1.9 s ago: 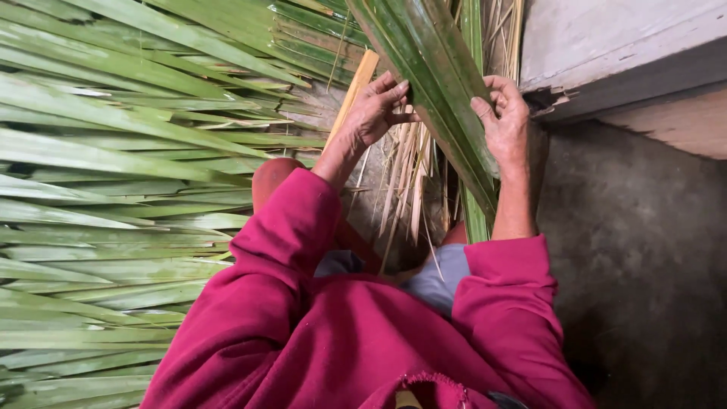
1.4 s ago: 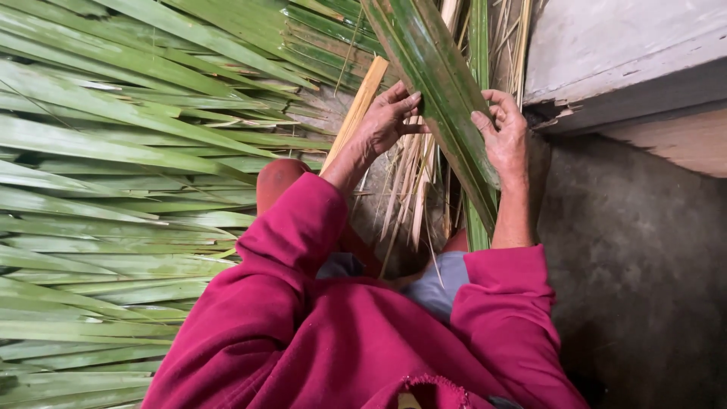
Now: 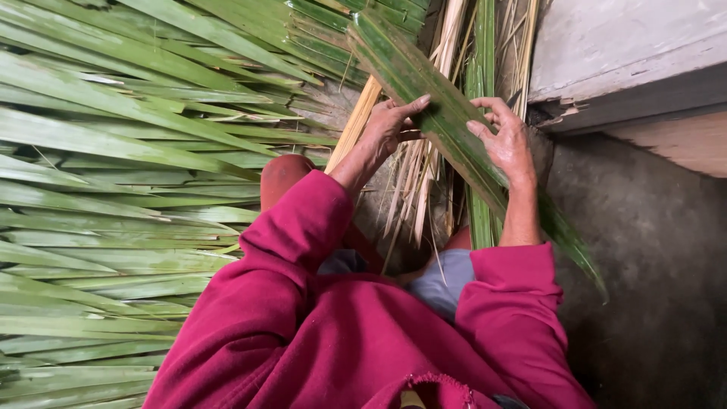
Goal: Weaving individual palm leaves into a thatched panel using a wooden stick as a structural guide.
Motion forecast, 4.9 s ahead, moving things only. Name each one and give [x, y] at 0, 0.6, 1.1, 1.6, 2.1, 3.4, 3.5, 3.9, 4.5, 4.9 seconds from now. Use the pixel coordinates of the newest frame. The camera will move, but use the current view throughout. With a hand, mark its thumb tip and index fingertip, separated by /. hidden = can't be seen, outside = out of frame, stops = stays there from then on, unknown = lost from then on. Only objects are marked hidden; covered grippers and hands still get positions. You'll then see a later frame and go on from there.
stacked green palm leaves: [450, 125] [404, 91] [388, 75] stops
flat wooden stick: [357, 119] [357, 119] [357, 119] [357, 119] [357, 119] [357, 119] [357, 119] [357, 119] [357, 119] [370, 147]
left hand: [429, 98]/[413, 106] [371, 72]/[371, 78] [355, 57]/[345, 67] [357, 53]/[350, 61] [358, 52]/[351, 59] [378, 64]/[377, 70] [378, 64]/[377, 71] [379, 65]/[379, 73] [379, 64]/[376, 75] [379, 72]/[382, 76]
right hand: [469, 127]/[474, 106] [424, 89]/[421, 64] [410, 75]/[414, 59] [409, 73]/[416, 60] [400, 75]/[409, 59] [398, 76]/[406, 59] [402, 75]/[411, 58] [413, 81]/[426, 78] [399, 71]/[419, 88] [393, 65]/[412, 93]

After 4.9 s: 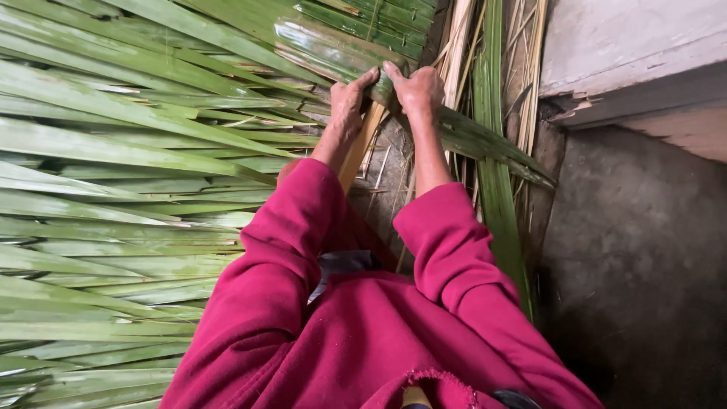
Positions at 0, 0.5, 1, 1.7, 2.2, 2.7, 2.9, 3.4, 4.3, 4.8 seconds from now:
stacked green palm leaves: [381, 70] [377, 74] [377, 70] [344, 52] [333, 65] [332, 68] [329, 66] [302, 69] [333, 47] [336, 45]
flat wooden stick: [361, 145] [367, 147] [361, 166] [359, 165] [354, 164] [353, 160] [354, 153] [360, 173] [344, 150] [349, 151]
thin green stitching strip: [375, 19] [375, 19] [375, 19] [375, 19] [375, 19] [375, 19] [375, 19] outside [490, 25] [424, 54]
left hand: [373, 73]/[377, 76] [379, 77]/[383, 81] [377, 80]/[383, 97] [360, 77]/[351, 81] [356, 71]/[355, 81] [363, 73]/[362, 83] [359, 73]/[358, 80] [360, 96]/[358, 104] [355, 60]/[357, 62] [354, 58]/[354, 60]
right hand: [388, 65]/[408, 92] [394, 70]/[404, 84] [400, 66]/[406, 73] [398, 72]/[397, 72] [386, 81]/[387, 84] [377, 73]/[382, 76] [373, 44]/[389, 17] [283, 22]/[276, 27] [498, 24]/[496, 17] [419, 83]/[411, 76]

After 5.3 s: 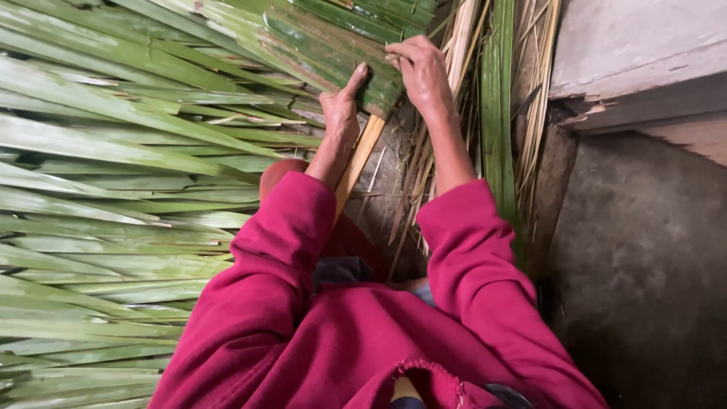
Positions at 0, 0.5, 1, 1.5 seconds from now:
thin green stitching strip: [400, 48] [405, 47] [434, 66] [434, 66]
right hand: [392, 51]/[388, 43] [391, 58]/[379, 50] [390, 111]/[420, 54] [392, 120]/[419, 60]

